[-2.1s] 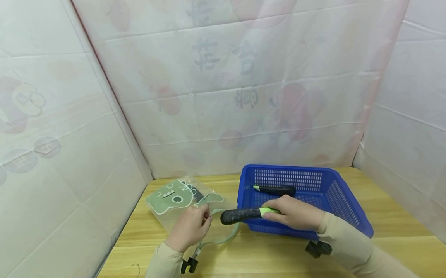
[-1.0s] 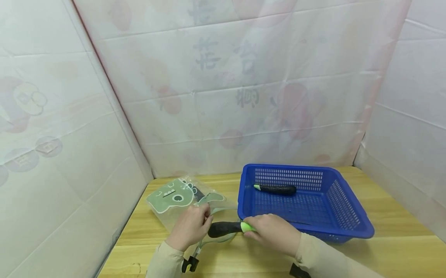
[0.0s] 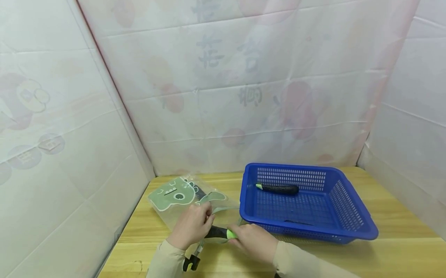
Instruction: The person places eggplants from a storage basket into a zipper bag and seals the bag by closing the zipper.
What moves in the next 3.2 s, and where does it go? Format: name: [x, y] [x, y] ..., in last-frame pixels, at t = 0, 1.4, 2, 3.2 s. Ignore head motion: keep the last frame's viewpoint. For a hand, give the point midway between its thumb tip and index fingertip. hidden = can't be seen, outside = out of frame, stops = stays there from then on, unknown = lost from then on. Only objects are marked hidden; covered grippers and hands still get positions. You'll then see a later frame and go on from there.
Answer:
dark eggplant with green stem: [217, 232] [212, 226] [212, 224] [210, 219]
right hand: [234, 238] [224, 233] [222, 233] [215, 224]

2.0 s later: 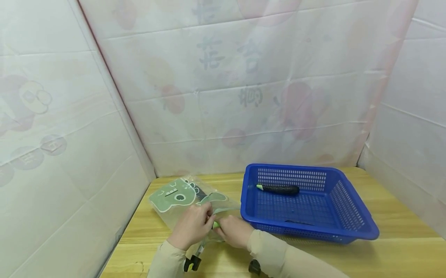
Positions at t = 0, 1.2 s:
right hand: [223, 233] [216, 225]

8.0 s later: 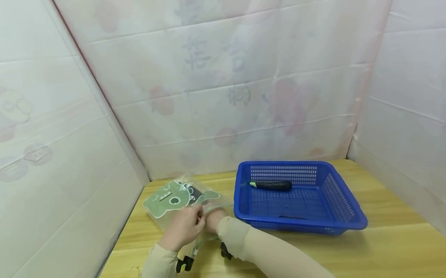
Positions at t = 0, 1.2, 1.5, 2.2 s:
right hand: [210, 222] [210, 229] [208, 229] [226, 214]

